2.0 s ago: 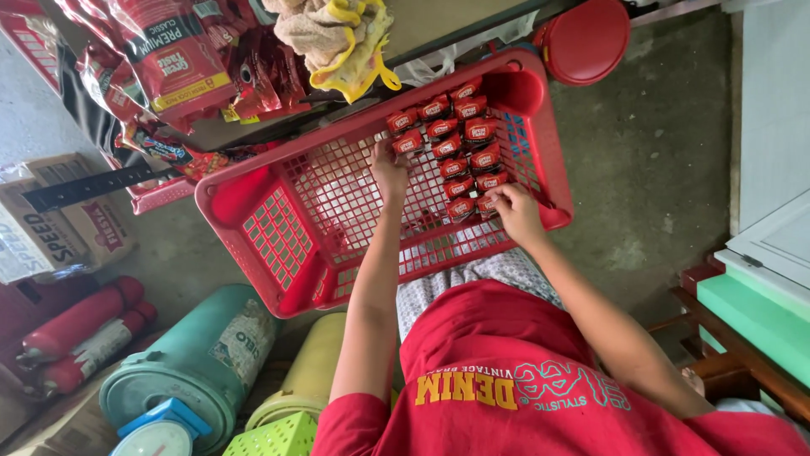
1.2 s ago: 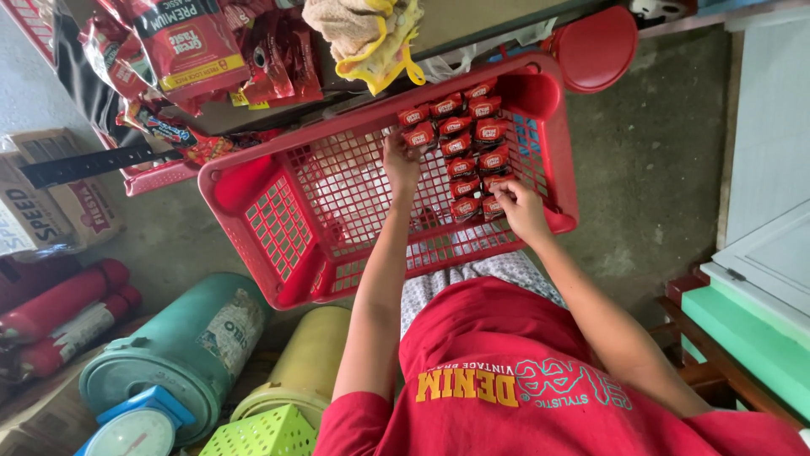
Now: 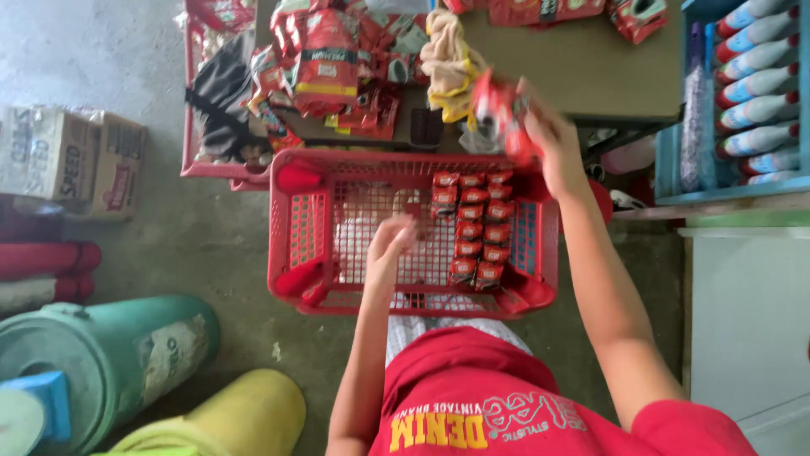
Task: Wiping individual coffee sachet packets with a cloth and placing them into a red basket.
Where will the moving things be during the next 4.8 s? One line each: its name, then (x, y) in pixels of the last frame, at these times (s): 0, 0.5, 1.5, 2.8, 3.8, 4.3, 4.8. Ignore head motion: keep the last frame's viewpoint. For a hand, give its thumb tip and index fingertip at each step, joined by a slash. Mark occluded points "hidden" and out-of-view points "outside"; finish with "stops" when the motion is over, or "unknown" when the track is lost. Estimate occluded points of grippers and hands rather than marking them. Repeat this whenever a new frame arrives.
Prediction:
beige cloth with yellow trim: (452, 70) (452, 70) (452, 70) (452, 70) (361, 172) (360, 185) (359, 189)
red coffee sachet packet: (505, 117) (446, 305) (306, 322) (138, 250) (289, 207) (257, 253) (250, 276)
left hand: (408, 232)/(410, 220) (427, 292)/(423, 283) (289, 298)/(287, 299) (74, 246)/(93, 261) (309, 239)/(295, 206) (276, 281)/(259, 219) (285, 286)/(240, 225)
right hand: (530, 121)/(523, 89) (453, 321)/(443, 245) (327, 335)/(334, 302) (402, 140)/(413, 157) (239, 247)/(260, 223) (263, 231)/(268, 192) (259, 258)/(269, 193)

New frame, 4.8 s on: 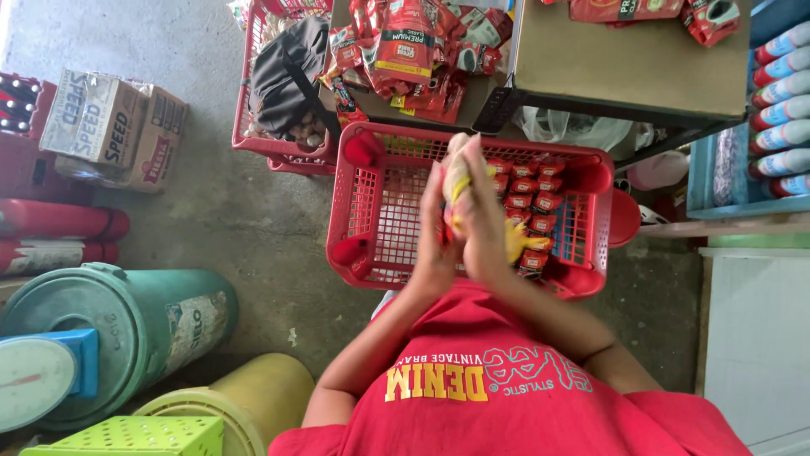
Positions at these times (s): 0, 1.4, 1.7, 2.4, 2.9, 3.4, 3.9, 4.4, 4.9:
beige cloth with yellow trim: (463, 187) (463, 174) (477, 175) (443, 176) (513, 246) (464, 214) (466, 215) (501, 189) (502, 202)
red coffee sachet packet: (445, 218) (457, 216) (451, 227) (398, 186) (480, 175) (464, 164) (474, 175) (475, 191) (513, 218)
left hand: (472, 231)/(440, 174) (479, 242)/(450, 187) (475, 236)/(448, 195) (415, 187)/(387, 159) (459, 189)/(448, 153) (465, 221)/(457, 176) (459, 210)/(452, 162) (463, 231)/(462, 171) (505, 248)/(501, 209)
right hand: (470, 196)/(468, 150) (492, 205)/(477, 153) (496, 214)/(470, 153) (463, 230)/(470, 210) (466, 251)/(476, 202) (457, 245)/(470, 194) (522, 171)/(519, 134) (528, 174)/(520, 139) (536, 175)/(531, 149)

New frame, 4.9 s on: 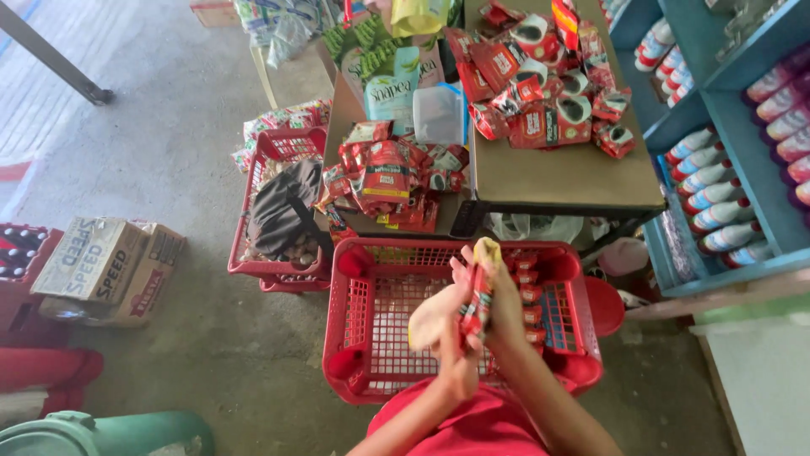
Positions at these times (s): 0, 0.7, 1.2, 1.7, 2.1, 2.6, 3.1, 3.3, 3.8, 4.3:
beige cloth with yellow trim: (466, 289) (454, 290) (458, 284) (455, 296) (461, 290) (459, 313) (482, 304) (480, 294) (482, 291) (465, 310)
red coffee sachet packet: (477, 301) (434, 288) (448, 309) (439, 301) (451, 321) (438, 297) (452, 308) (468, 325) (468, 317) (440, 297)
left hand: (475, 329)/(466, 295) (415, 273)/(439, 278) (433, 263)/(452, 284) (423, 258)/(450, 284) (433, 279)/(455, 301) (418, 265)/(446, 284) (441, 284)/(456, 297) (453, 300)/(463, 324) (452, 296)/(470, 313) (415, 271)/(441, 284)
right hand: (489, 262)/(483, 244) (457, 300)/(448, 270) (455, 281)/(453, 271) (454, 295)/(449, 287) (461, 286)/(455, 282) (456, 307)/(454, 301) (473, 301)/(481, 308) (470, 293)/(479, 292) (473, 291)/(477, 295) (463, 302)/(461, 304)

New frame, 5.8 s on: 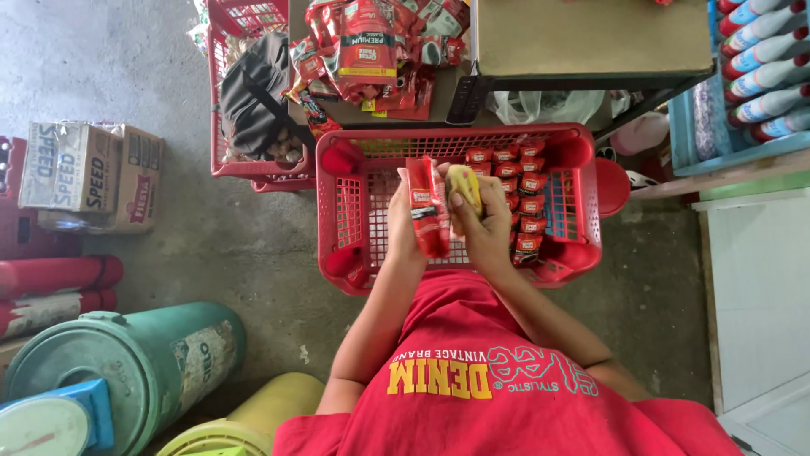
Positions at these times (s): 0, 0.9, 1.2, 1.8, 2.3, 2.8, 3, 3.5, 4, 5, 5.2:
beige cloth with yellow trim: (464, 190) (458, 196) (423, 235) (454, 216) (442, 212) (456, 193) (444, 215) (466, 211) (488, 231) (532, 220) (563, 187)
red coffee sachet packet: (427, 206) (432, 207) (430, 180) (421, 187) (429, 186) (432, 210) (424, 197) (442, 225) (468, 256) (470, 235) (449, 220)
left hand: (403, 169)/(426, 162) (431, 194)/(438, 170) (416, 171)/(420, 146) (400, 182)/(400, 156) (407, 178)/(420, 152) (414, 200)/(425, 162) (399, 192)/(407, 152) (416, 192)/(450, 174) (458, 221)/(484, 250) (462, 207)/(483, 202) (435, 190)/(456, 196)
right hand: (450, 197)/(453, 197) (449, 201)/(453, 190) (417, 246)/(418, 239) (424, 250)/(420, 243) (438, 212)/(443, 206) (453, 200)/(454, 188) (441, 231)/(449, 220) (464, 216)/(463, 212) (487, 236)/(482, 232) (553, 190)/(532, 196) (642, 207)/(594, 162)

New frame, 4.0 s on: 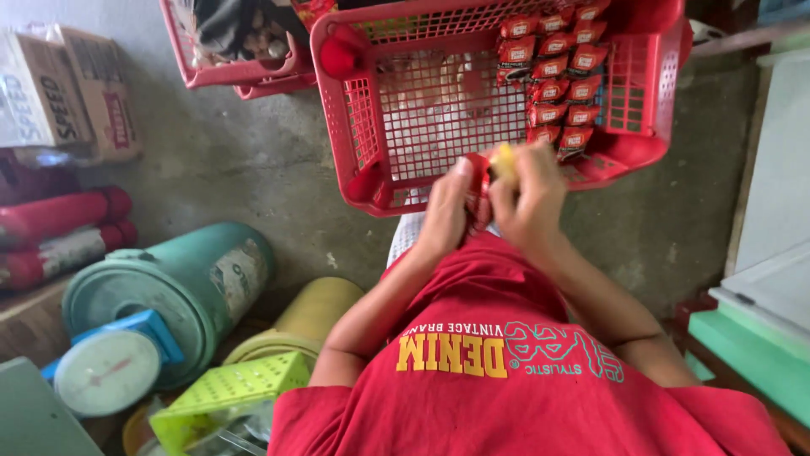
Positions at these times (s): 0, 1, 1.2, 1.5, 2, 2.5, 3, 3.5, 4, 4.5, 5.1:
beige cloth with yellow trim: (504, 162) (561, 140) (609, 94) (506, 188) (480, 148) (470, 175) (465, 166) (455, 188) (472, 164) (471, 172) (478, 163)
red coffee sachet packet: (477, 193) (481, 165) (454, 141) (441, 116) (462, 118) (449, 114) (444, 121) (456, 127) (455, 129) (457, 137) (442, 118)
left hand: (465, 149)/(497, 183) (470, 131)/(497, 117) (435, 104)/(462, 106) (412, 78)/(404, 72) (446, 102)/(464, 113) (421, 85)/(444, 87) (414, 97)/(433, 99) (426, 97)/(436, 94) (429, 112)/(439, 104) (431, 125)/(443, 117) (418, 88)/(425, 90)
right hand: (502, 169)/(496, 163) (596, 99)/(563, 105) (721, 121)/(661, 52) (508, 170)/(536, 184) (479, 123)/(485, 119) (454, 186)/(463, 181) (441, 189)/(459, 177) (442, 209)/(454, 205) (454, 188)/(476, 170) (441, 200)/(464, 171) (429, 191)/(464, 154)

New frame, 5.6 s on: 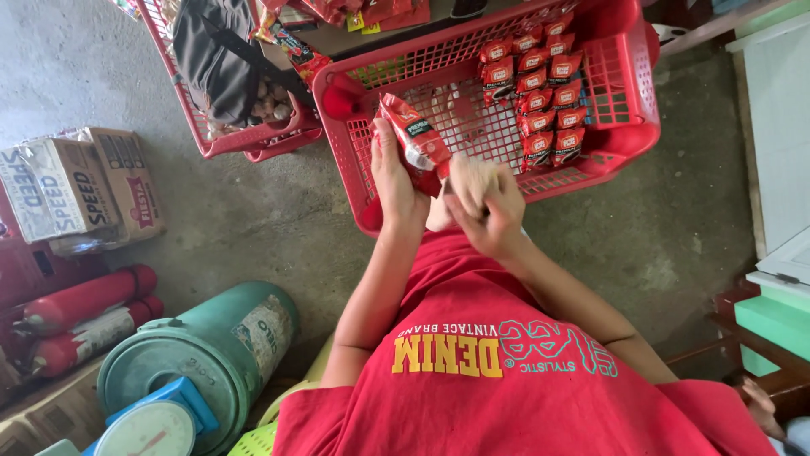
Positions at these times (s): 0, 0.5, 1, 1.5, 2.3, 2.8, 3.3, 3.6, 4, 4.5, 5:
beige cloth with yellow trim: (468, 184) (467, 149) (464, 137) (479, 146) (445, 167) (444, 194) (466, 173) (458, 176) (460, 167) (476, 184) (444, 177)
red coffee sachet packet: (415, 139) (408, 141) (403, 132) (428, 129) (411, 144) (406, 153) (429, 171) (423, 183) (441, 198) (412, 159) (427, 155)
left hand: (374, 121)/(393, 125) (408, 135)/(402, 126) (410, 126)/(402, 114) (414, 142)/(420, 123) (380, 116)/(411, 129) (378, 130)/(404, 140) (411, 138)/(429, 153) (401, 146)/(429, 166) (431, 158)/(443, 165) (397, 132)/(397, 127) (448, 178)/(425, 118)
right hand: (447, 197)/(463, 190) (436, 178)/(454, 161) (454, 177)/(457, 154) (436, 176)/(473, 146) (425, 205)/(445, 163) (429, 208)/(448, 205) (442, 195)/(461, 191) (439, 214)/(439, 174) (449, 205)/(448, 183) (464, 201)/(477, 192) (431, 220)/(437, 194)

